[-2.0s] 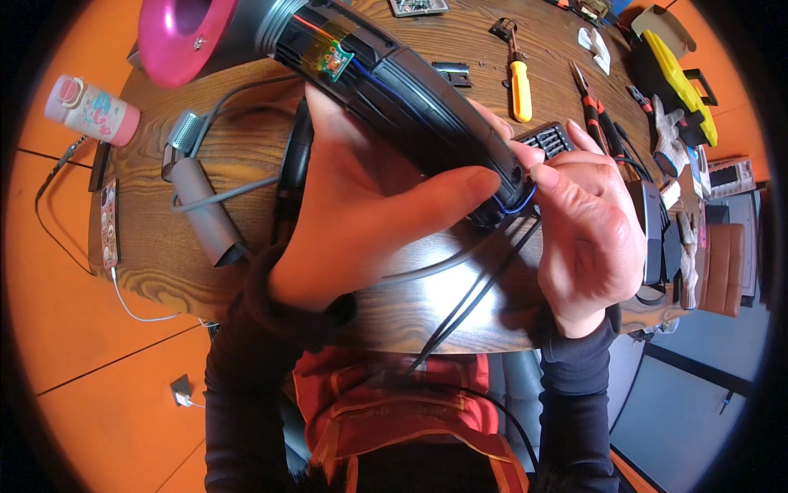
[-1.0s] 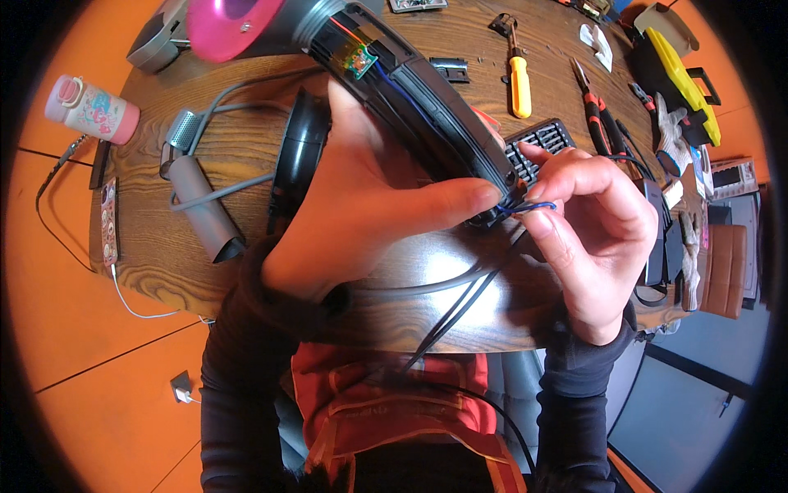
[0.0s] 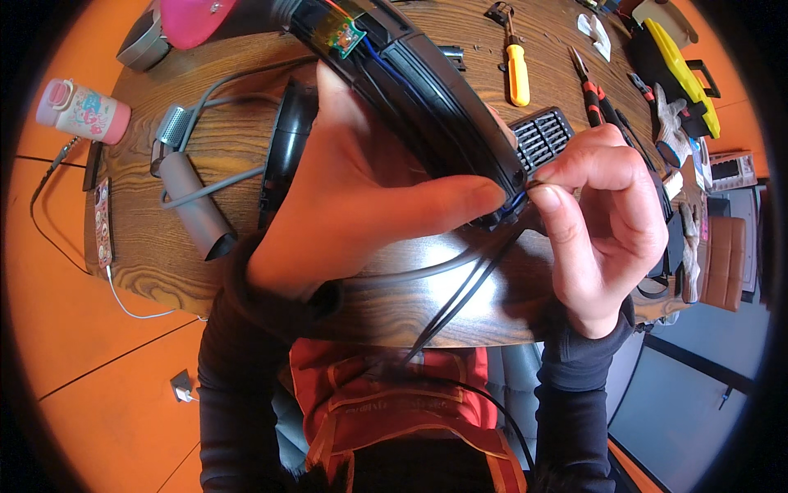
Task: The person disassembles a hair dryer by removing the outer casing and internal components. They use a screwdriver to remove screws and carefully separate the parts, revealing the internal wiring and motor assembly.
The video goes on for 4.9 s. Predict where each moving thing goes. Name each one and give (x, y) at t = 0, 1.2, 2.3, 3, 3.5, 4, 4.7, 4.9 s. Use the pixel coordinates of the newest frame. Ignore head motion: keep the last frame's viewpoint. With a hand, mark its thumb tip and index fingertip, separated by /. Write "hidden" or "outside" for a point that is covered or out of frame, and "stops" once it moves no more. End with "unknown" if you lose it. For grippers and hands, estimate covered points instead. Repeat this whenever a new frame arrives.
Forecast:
pink and grey hair dryer with opened handle: (367, 52) (386, 58) (384, 61) (352, 53) (376, 54) (420, 62) (608, 106) (616, 111)
left hand: (491, 204)/(435, 41) (489, 192)/(454, 80) (498, 200)/(453, 48) (475, 136)/(458, 72) (493, 150)/(408, 42) (483, 179)/(433, 54) (560, 180)/(585, 63) (559, 160)/(556, 48)
right hand: (534, 192)/(555, 180) (532, 191)/(553, 181) (535, 210)/(550, 191) (504, 179)/(545, 147) (554, 176)/(574, 121) (527, 128)/(522, 64) (609, 129)/(579, 105) (616, 120)/(584, 100)

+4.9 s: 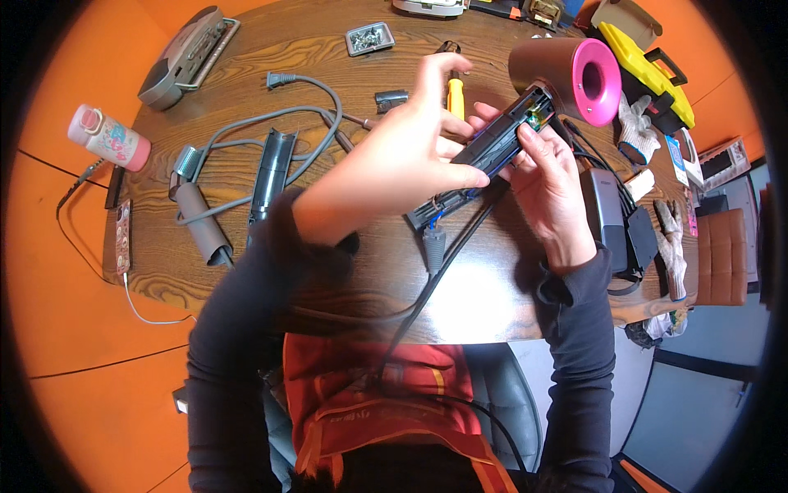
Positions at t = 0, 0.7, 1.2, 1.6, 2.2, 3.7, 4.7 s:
pink and grey hair dryer with opened handle: (527, 116) (525, 128) (540, 135) (541, 144) (535, 148) (545, 146) (543, 146)
left hand: (475, 170)/(464, 75) (436, 184)/(443, 163) (447, 191)/(441, 178) (451, 192)/(437, 184) (450, 185)/(435, 180) (480, 193)/(467, 166) (450, 204)/(485, 182)
right hand: (527, 124)/(501, 115) (540, 123)/(510, 113) (557, 134)/(523, 110) (563, 141)/(532, 111) (562, 152)/(529, 114) (538, 147)/(517, 119) (557, 150)/(531, 120)

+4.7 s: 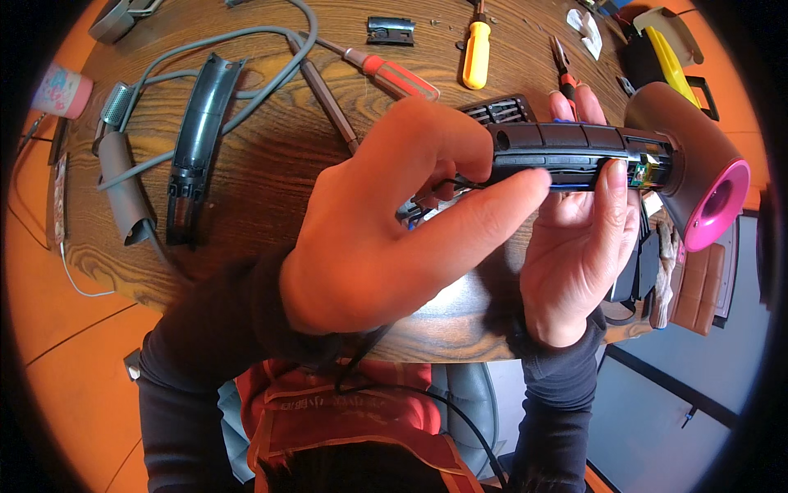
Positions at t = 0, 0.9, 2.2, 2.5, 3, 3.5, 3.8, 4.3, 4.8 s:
pink and grey hair dryer with opened handle: (618, 155) (618, 156) (611, 164) (607, 157) (643, 168) (640, 173) (633, 170) (629, 165) (629, 188)
left hand: (463, 197)/(534, 185) (465, 183)/(501, 121) (486, 197)/(500, 126) (484, 195)/(497, 130) (483, 215)/(482, 113) (482, 190)/(480, 156) (466, 170)/(469, 137) (480, 173)/(483, 141) (425, 187)/(440, 167)
right hand: (628, 164)/(591, 105) (590, 154)/(591, 104) (559, 180)/(575, 111) (544, 179)/(563, 115) (604, 166)/(618, 119) (602, 171)/(619, 120) (602, 182)/(614, 122) (604, 183)/(609, 118) (569, 186)/(620, 126)

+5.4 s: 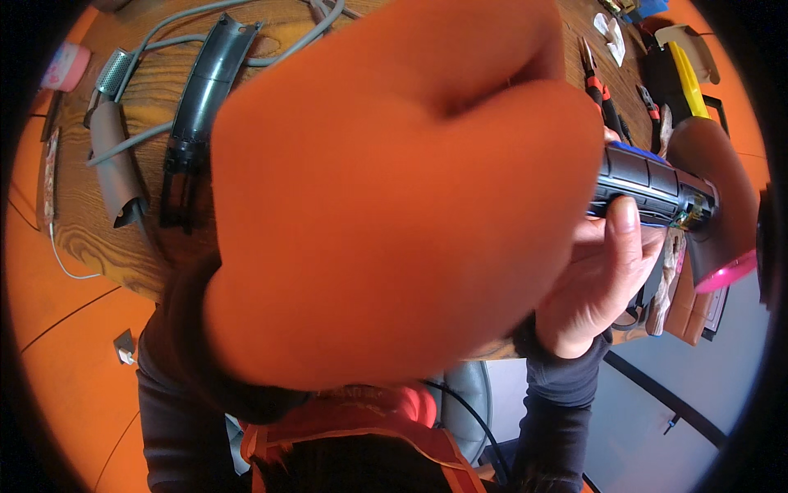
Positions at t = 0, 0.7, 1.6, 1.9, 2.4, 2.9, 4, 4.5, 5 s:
pink and grey hair dryer with opened handle: (671, 197) (663, 169) (653, 155) (652, 162) (648, 155) (581, 142) (560, 141) (541, 142) (549, 146)
left hand: (462, 171)/(492, 154) (528, 184)/(539, 169) (542, 158)/(553, 119) (526, 219)/(562, 123) (496, 198)/(532, 117) (532, 248)/(563, 122) (533, 205)/(550, 126) (513, 209)/(531, 119) (518, 220)/(539, 121)
right hand: (624, 205)/(639, 135) (647, 213)/(624, 131) (644, 182)/(621, 135) (635, 174)/(617, 135) (608, 165)/(612, 133) (503, 256)/(535, 124) (532, 247)/(520, 109) (505, 237)/(510, 107) (517, 247)/(520, 109)

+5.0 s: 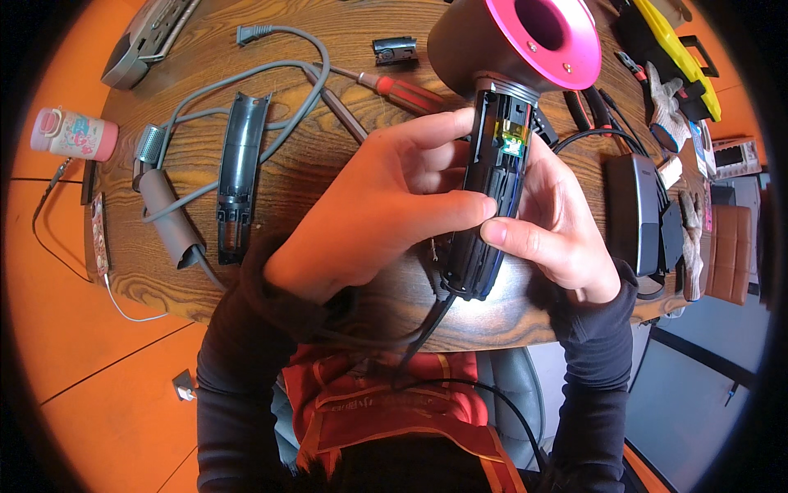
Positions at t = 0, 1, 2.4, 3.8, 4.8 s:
pink and grey hair dryer with opened handle: (502, 143) (495, 127) (494, 128) (488, 117) (482, 106)
left hand: (486, 210)/(501, 123) (487, 197)/(494, 103) (490, 192)/(495, 100) (482, 178)/(492, 94) (496, 224)/(475, 82)
right hand: (488, 232)/(472, 120) (505, 242)/(486, 111) (502, 246)/(490, 106) (507, 278)/(494, 104) (481, 266)/(501, 92)

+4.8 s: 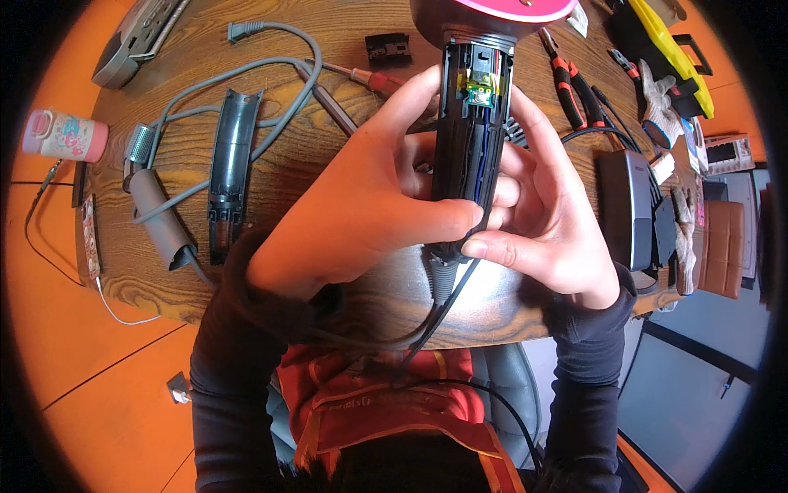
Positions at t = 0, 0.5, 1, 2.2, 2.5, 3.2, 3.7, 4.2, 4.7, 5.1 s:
pink and grey hair dryer with opened handle: (475, 101) (441, 63) (405, 32) (392, 28) (398, 35) (405, 35) (419, 37) (406, 64) (402, 55) (417, 21)
left hand: (490, 220)/(467, 78) (484, 166)/(454, 58) (434, 109)/(446, 57) (458, 120)/(407, 12) (479, 128)/(393, 17) (473, 152)/(355, 30) (490, 157)/(397, 32) (484, 167)/(459, 80) (476, 151)/(444, 76) (469, 113)/(425, 54)
right hand: (476, 262)/(493, 87) (541, 182)/(560, 131) (453, 223)/(454, 209) (454, 213)/(462, 164) (457, 229)/(539, 127) (439, 200)/(525, 127) (458, 182)/(490, 122) (468, 168)/(489, 102) (449, 167)/(484, 88) (500, 132)/(504, 61)

